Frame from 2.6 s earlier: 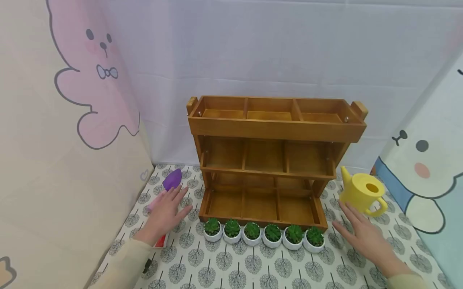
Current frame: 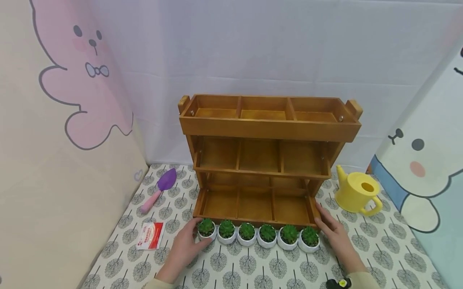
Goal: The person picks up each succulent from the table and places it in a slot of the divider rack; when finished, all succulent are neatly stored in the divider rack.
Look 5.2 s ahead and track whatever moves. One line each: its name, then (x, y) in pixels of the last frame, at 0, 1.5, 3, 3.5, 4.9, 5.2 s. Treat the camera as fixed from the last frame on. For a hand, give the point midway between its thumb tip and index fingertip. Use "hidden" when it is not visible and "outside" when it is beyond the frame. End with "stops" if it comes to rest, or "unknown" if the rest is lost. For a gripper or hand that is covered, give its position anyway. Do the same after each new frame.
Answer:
succulent in white pot: (207, 230) (206, 231) (214, 205) (219, 200) stops
left hand: (207, 230) (206, 231) (212, 205) (218, 200) stops

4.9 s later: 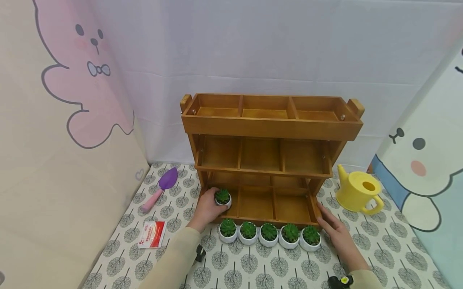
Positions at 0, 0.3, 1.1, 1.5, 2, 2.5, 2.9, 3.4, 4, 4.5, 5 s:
left hand: (222, 199) (222, 198) (220, 196) (216, 200) (217, 210) (222, 223) (226, 228) stops

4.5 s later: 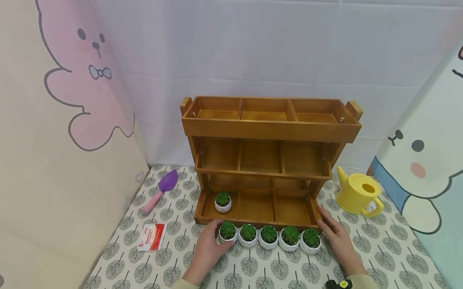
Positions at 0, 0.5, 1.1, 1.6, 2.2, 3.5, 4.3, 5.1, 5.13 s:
succulent in white pot: (228, 233) (227, 233) (225, 230) (225, 221) (232, 212) (252, 203) (257, 205) stops
left hand: (228, 232) (227, 233) (224, 230) (224, 221) (230, 211) (251, 204) (256, 205) stops

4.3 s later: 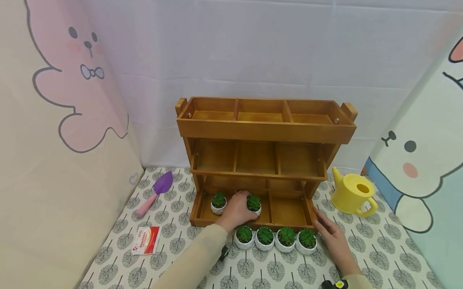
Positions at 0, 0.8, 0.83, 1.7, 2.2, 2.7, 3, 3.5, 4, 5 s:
left hand: (253, 206) (254, 206) (254, 206) (247, 206) (243, 213) (241, 221) (240, 228) (240, 235) (244, 236) (246, 238)

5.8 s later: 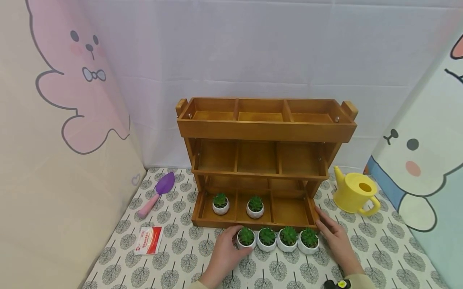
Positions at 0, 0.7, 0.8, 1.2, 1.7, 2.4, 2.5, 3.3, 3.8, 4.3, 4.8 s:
succulent in white pot: (246, 238) (247, 231) (248, 228) (254, 220) (264, 210) (275, 208) (278, 207) (292, 209) stops
left hand: (247, 239) (248, 231) (249, 228) (253, 219) (264, 209) (276, 206) (278, 205) (293, 209) stops

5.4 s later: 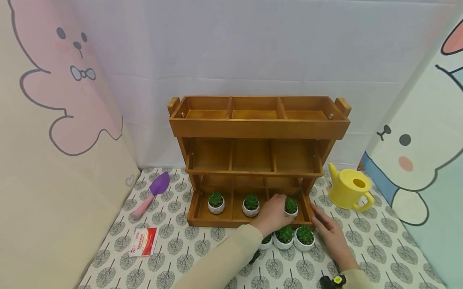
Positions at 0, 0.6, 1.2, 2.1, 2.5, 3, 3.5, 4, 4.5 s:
left hand: (289, 209) (285, 210) (274, 216) (259, 230) (262, 234) stops

